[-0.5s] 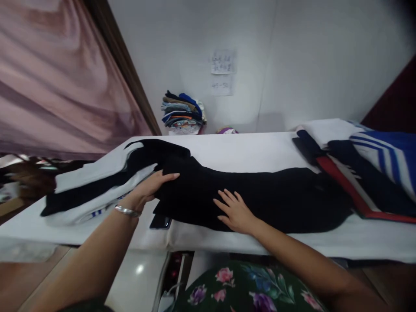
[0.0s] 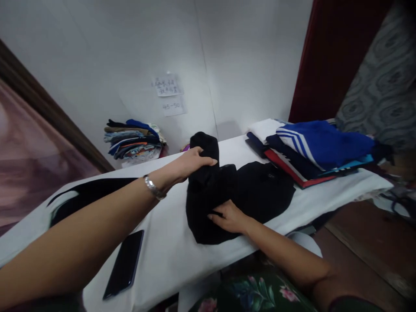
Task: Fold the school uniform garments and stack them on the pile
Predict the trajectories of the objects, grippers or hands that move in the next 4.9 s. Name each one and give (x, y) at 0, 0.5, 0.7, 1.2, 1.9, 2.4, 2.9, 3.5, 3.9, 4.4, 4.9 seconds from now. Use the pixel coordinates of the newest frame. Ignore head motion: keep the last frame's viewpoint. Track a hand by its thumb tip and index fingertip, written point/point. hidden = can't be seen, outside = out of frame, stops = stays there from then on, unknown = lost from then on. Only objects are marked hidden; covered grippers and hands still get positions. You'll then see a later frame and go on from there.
black trousers: (234, 192) (248, 194) (252, 194) (254, 192) (253, 195) (256, 193) (254, 191) (256, 195) (255, 196) (254, 195) (252, 196)
left hand: (216, 162)/(210, 157) (277, 160)/(270, 156) (282, 150)/(277, 156) (251, 183)/(246, 171) (241, 170)/(239, 171) (242, 168)/(235, 174) (234, 169)/(230, 172) (255, 162)/(252, 167) (250, 163)/(248, 170) (247, 162)/(245, 169) (245, 162)/(243, 169)
right hand: (210, 216)/(208, 215) (249, 195)/(247, 188) (258, 194)/(252, 188) (269, 196)/(265, 190) (269, 191)/(266, 182) (276, 207)/(266, 214) (270, 202)/(267, 217) (292, 198)/(287, 194) (298, 203)/(301, 198) (289, 205)/(289, 201) (278, 205)/(285, 194)

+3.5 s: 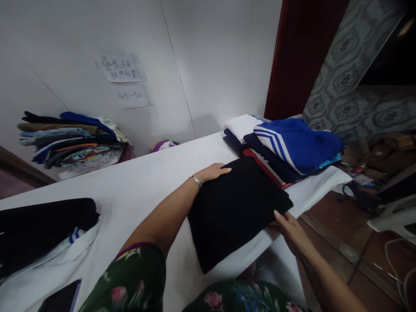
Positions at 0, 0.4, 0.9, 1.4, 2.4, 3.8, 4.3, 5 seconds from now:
left hand: (232, 170)/(230, 173) (228, 168)/(226, 176) (225, 167)/(223, 175) (223, 168)/(221, 174) (234, 192)/(227, 179) (225, 204)/(219, 191) (224, 205)/(219, 191) (200, 215)/(190, 206)
right hand: (274, 210)/(268, 203) (279, 214)/(281, 205) (271, 220)/(270, 210) (260, 220)/(265, 201) (270, 226)/(265, 215) (221, 177)/(222, 162) (227, 176)/(228, 167) (237, 176)/(235, 169)

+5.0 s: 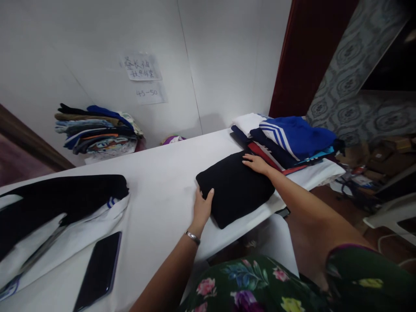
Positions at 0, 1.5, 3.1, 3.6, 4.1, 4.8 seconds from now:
black trousers: (235, 187) (201, 201) (217, 129) (260, 86) (256, 113) (262, 112)
left hand: (212, 188)/(203, 184) (178, 200)/(178, 201) (185, 142)/(187, 140) (233, 91)/(234, 98) unknown
right hand: (243, 162)/(241, 157) (207, 189)/(209, 176) (260, 113)/(260, 101) (292, 77)/(296, 71) (266, 112)/(271, 108) (249, 140)/(245, 133)

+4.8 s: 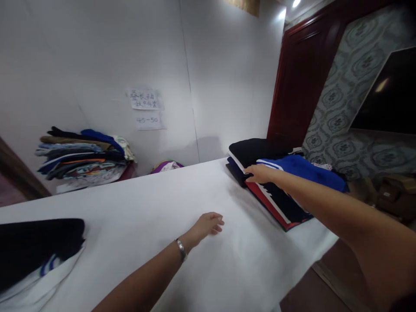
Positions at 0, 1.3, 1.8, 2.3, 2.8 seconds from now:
black and white jacket: (29, 250) (29, 250) hidden hidden outside
left hand: (223, 218)/(222, 219) outside outside outside outside
right hand: (247, 180)/(243, 171) (204, 291)/(192, 276) unknown

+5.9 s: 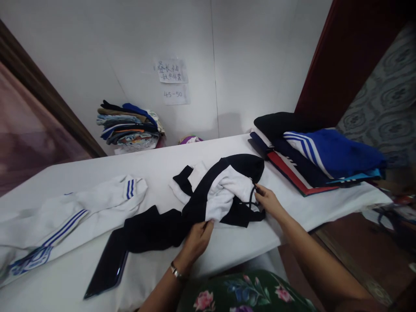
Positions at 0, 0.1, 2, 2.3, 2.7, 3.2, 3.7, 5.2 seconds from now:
black and white jacket: (208, 198) (208, 199) (175, 185) (173, 187) (175, 202) (162, 238) (165, 236) hidden
left hand: (213, 219)/(212, 232) (212, 224)/(213, 231) (141, 140)/(140, 120) (109, 143)/(104, 124) (129, 191)/(134, 195) (112, 230)/(118, 231) (117, 226)/(111, 213) unknown
right hand: (252, 192)/(251, 184) (254, 196)/(253, 187) (214, 183)/(212, 177) unknown

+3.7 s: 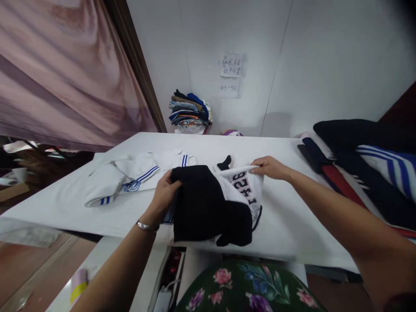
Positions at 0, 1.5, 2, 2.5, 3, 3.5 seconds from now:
black and white jacket: (213, 201) hidden hidden (260, 176) (248, 189) (246, 189)

